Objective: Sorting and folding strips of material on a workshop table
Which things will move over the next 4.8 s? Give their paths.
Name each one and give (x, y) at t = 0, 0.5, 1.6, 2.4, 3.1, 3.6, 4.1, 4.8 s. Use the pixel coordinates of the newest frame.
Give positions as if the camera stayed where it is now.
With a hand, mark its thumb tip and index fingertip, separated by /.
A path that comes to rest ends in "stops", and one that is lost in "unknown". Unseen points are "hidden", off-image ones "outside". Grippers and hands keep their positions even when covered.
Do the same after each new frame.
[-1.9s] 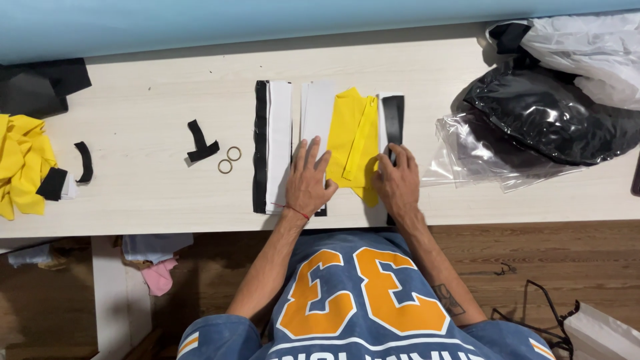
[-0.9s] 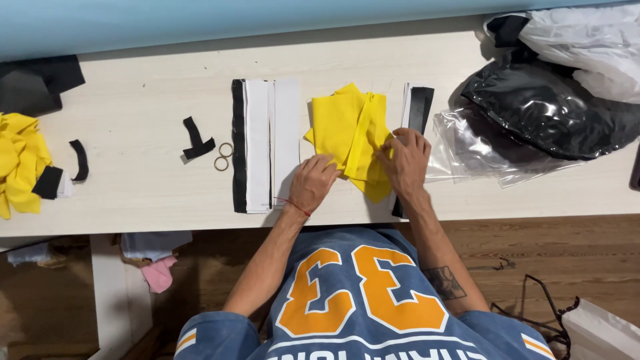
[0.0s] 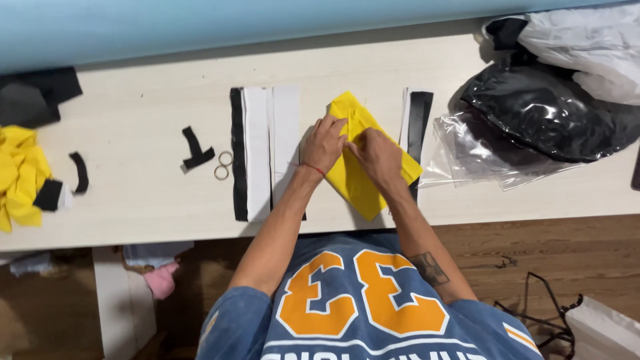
narrow yellow fabric strip: (365, 137) (369, 135) (384, 132) stops
left hand: (346, 136)/(346, 120) (347, 119)/(360, 105) (363, 121)/(360, 119) (364, 109)/(361, 107) (362, 110)/(360, 107) (361, 117)/(360, 107) stops
right hand: (348, 145)/(360, 142) (374, 133)/(374, 133) (400, 164)/(401, 159) (410, 157)/(415, 154) stops

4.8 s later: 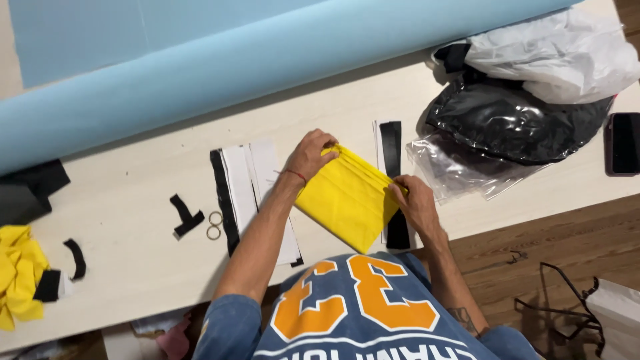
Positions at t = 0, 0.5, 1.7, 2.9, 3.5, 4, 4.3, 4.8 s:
narrow yellow fabric strip: (364, 169) (366, 170) (369, 170) (335, 149) (363, 170) stops
right hand: (390, 184)/(394, 181) (388, 188)/(395, 181) (400, 189)/(400, 179) (341, 153)/(339, 152) (392, 190)/(396, 193) (397, 197)/(397, 191) (389, 194)/(386, 188) (396, 194)/(393, 194)

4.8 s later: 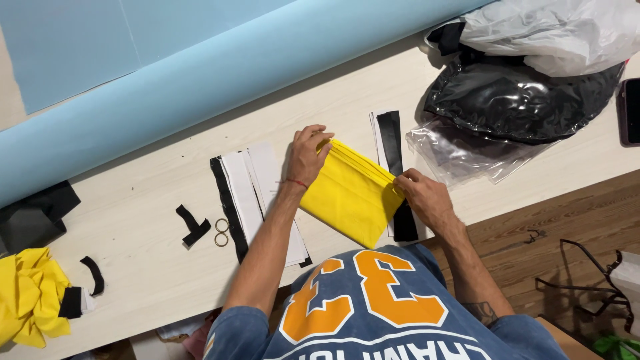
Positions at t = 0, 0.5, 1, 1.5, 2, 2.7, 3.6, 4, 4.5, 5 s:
narrow yellow fabric strip: (364, 163) (362, 162) (371, 166) (375, 179) (365, 184) (365, 184) (359, 189) (353, 188) (353, 191) (345, 194)
left hand: (329, 145)/(332, 136) (401, 190)/(383, 207) (388, 204)/(387, 210) (401, 219)/(395, 202) (352, 176)/(348, 171) (354, 178)/(351, 174) (348, 181)/(345, 178) (339, 176)/(338, 175) (349, 193)/(342, 183) (342, 197)/(336, 188)
right hand: (400, 186)/(398, 187) (391, 185)/(386, 183) (379, 171)/(375, 169) (353, 155)/(353, 152) (357, 176)/(354, 172) (366, 191)/(366, 185) (365, 179)/(365, 174) (359, 193)/(359, 189) (357, 199)/(356, 192) (352, 202)/(350, 196)

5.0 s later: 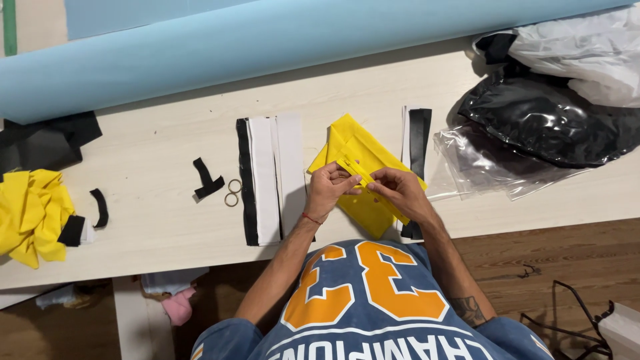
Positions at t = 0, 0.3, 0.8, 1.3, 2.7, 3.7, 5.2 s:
narrow yellow fabric strip: (364, 177) (359, 179) (361, 180) (359, 180) (359, 181) (362, 184) (383, 160)
left hand: (361, 178)/(356, 169) (356, 175)/(352, 169) (359, 174)/(354, 169) (356, 173)/(351, 170) (360, 173)/(355, 167) (362, 173)/(358, 166) (358, 144)/(349, 120)
right hand: (370, 186)/(368, 180) (364, 188)/(363, 182) (366, 189)/(365, 182) (363, 190)/(362, 184) (359, 192)/(360, 186) (361, 194)/(362, 188) (401, 184)/(416, 179)

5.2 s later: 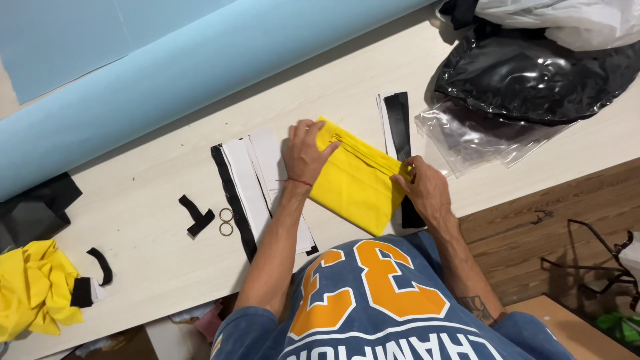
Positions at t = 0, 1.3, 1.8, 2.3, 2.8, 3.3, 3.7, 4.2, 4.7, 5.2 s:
stack of white strips with black edge: (244, 198) (244, 198) (244, 198) (244, 198) (244, 198) (244, 198) (257, 204) (234, 221) (211, 227) (203, 237)
black strip stacked on white strips: (401, 157) (401, 157) (401, 157) (402, 156) (397, 160) (386, 158) stops
folded yellow fabric: (358, 179) (346, 175) (349, 171) (335, 152) (329, 162) stops
left hand: (339, 146)/(323, 123) (285, 161)/(285, 169) (315, 153)/(317, 130) (375, 192)/(368, 163) (272, 203)/(256, 197) (230, 230)/(211, 210) (243, 192)/(222, 172) (221, 197)/(190, 179) (205, 221)/(223, 201) (198, 231)/(207, 217)
right hand: (392, 177)/(406, 168) (344, 172)/(350, 159) (344, 173)/(348, 157) (401, 164)/(408, 150) (366, 173)/(368, 159) (252, 203)/(241, 188) (244, 166)/(233, 137) (226, 185)/(213, 163) (237, 165)/(230, 133) (274, 172)/(263, 134)

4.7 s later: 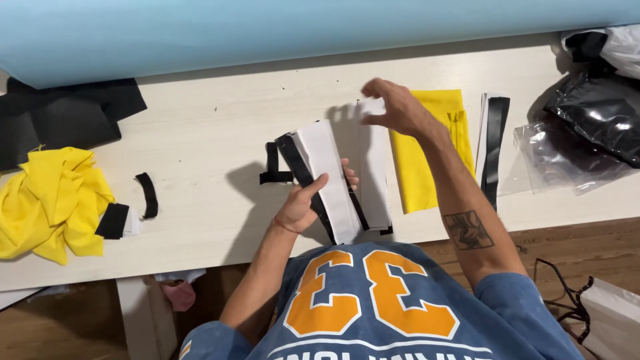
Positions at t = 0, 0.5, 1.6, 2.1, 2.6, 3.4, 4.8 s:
stack of white strips with black edge: (320, 183) (309, 191) (357, 201) (377, 208) (394, 226) (403, 269) (331, 311)
stack of white strips: (374, 168) (372, 167) (381, 178) (413, 226) (440, 232) (422, 232) (351, 269)
black strip stacked on white strips: (491, 156) (491, 156) (491, 156) (491, 156) (482, 166) (456, 208) (383, 276)
left hand: (330, 173)/(347, 159) (319, 182)/(329, 171) (380, 188)/(366, 202) (399, 205)/(396, 202) (415, 227)/(409, 212) (437, 284)/(446, 272) (366, 325)/(369, 314)
right hand: (359, 126)/(361, 92) (368, 145)/(370, 104) (364, 175)/(382, 138) (471, 133)/(479, 108) (482, 137)/(494, 107) (449, 216)/(458, 195) (372, 186)/(386, 149)

